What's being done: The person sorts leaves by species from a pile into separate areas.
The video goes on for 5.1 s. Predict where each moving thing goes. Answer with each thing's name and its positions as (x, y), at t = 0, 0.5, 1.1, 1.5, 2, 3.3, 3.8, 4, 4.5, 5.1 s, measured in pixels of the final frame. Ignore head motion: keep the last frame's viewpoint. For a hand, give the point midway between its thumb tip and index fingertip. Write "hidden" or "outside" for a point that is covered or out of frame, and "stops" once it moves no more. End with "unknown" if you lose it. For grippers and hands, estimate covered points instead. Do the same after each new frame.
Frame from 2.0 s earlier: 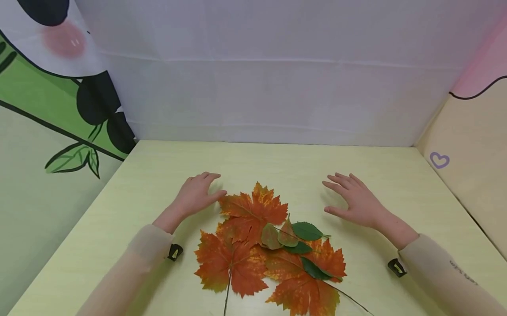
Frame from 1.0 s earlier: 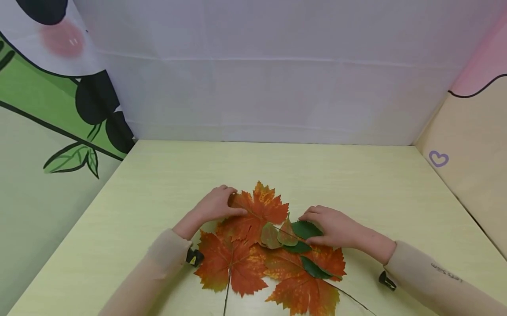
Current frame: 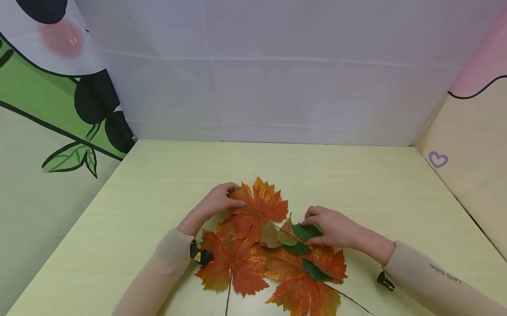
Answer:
small green leaf: (307, 232) (306, 231) (306, 221) (314, 203) (316, 211) (339, 187) (347, 175) (354, 172) (369, 161) (377, 164)
right hand: (297, 234) (297, 232) (300, 221) (308, 204) (309, 215) (334, 184) (343, 174) (350, 170) (365, 161) (373, 162)

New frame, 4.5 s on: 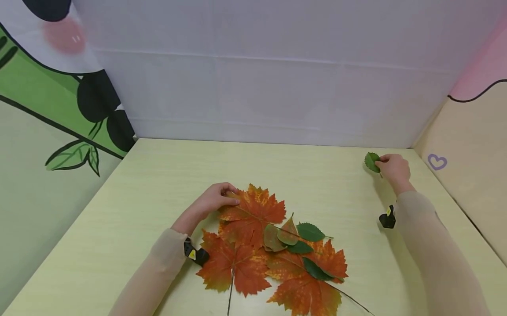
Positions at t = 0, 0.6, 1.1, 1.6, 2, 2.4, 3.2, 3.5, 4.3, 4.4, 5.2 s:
small green leaf: (373, 162) (381, 165) (384, 175) (384, 177) (383, 171) (383, 168) (383, 162) stops
right hand: (368, 162) (376, 163) (381, 174) (383, 176) (383, 168) (363, 170) (333, 187) (319, 203) (306, 230) stops

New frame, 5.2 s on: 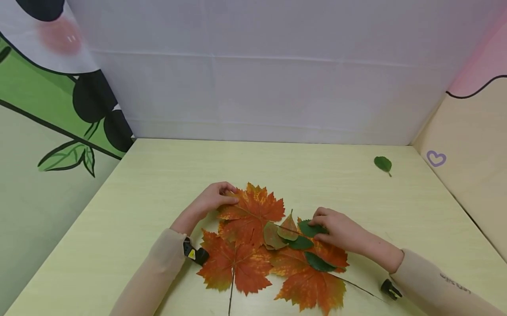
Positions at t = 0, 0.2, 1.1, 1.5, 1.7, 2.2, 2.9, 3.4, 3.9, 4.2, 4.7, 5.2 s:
small green leaf: (312, 228) (313, 228) (324, 209) (330, 198) (334, 191) (343, 177) (360, 165) (368, 165) (378, 159) (372, 160) (368, 162) (366, 162)
right hand: (304, 231) (305, 230) (318, 208) (325, 197) (329, 191) (339, 180) (355, 169) (362, 167) (372, 161) (367, 163) stops

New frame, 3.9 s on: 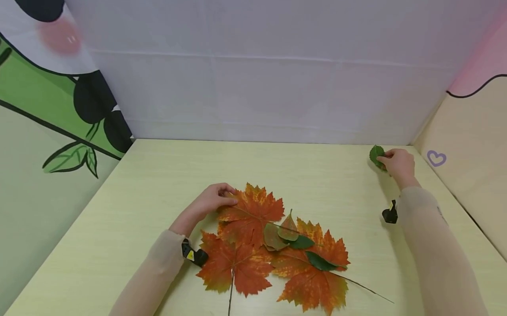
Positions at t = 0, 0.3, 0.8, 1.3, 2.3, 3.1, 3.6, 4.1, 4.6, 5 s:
small green leaf: (377, 157) (372, 158) (368, 160) (366, 160) (365, 166) stops
curled green leaf: (321, 262) (321, 262) (321, 262) (321, 262) (321, 262) (321, 262) (316, 259) (318, 259) (321, 258) (321, 239)
right hand: (371, 158) (366, 160) (363, 163) (363, 162) (335, 183) (318, 218) (312, 256) (315, 258) (313, 253) (318, 238)

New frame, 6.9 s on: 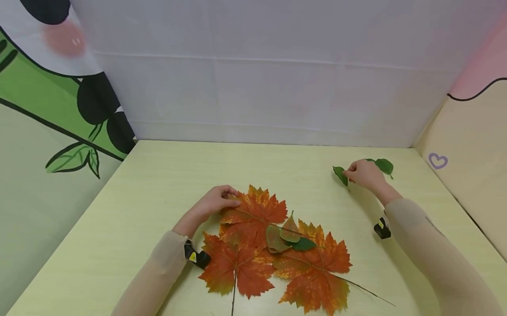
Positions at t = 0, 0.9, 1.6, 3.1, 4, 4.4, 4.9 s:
curled green leaf: (341, 176) (355, 156) (352, 154) (352, 149) stops
small green leaf: (304, 244) (304, 244) (304, 244) (304, 244) (307, 230) stops
right hand: (338, 177) (352, 158) (349, 153) (320, 199) (316, 226) stops

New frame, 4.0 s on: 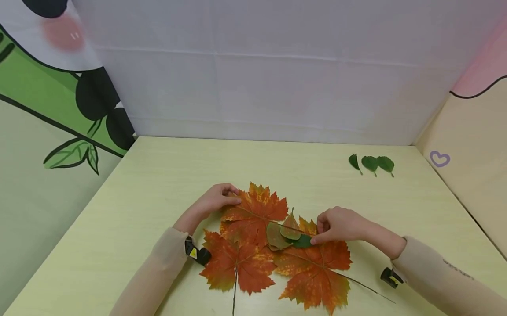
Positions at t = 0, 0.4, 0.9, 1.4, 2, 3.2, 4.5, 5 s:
small green leaf: (302, 241) (303, 242) (305, 242) (306, 240) (319, 240) (336, 171) (345, 161) (344, 160)
right hand: (311, 239) (309, 243) (310, 243) (312, 241) (327, 241) (334, 179) (341, 169) (340, 169)

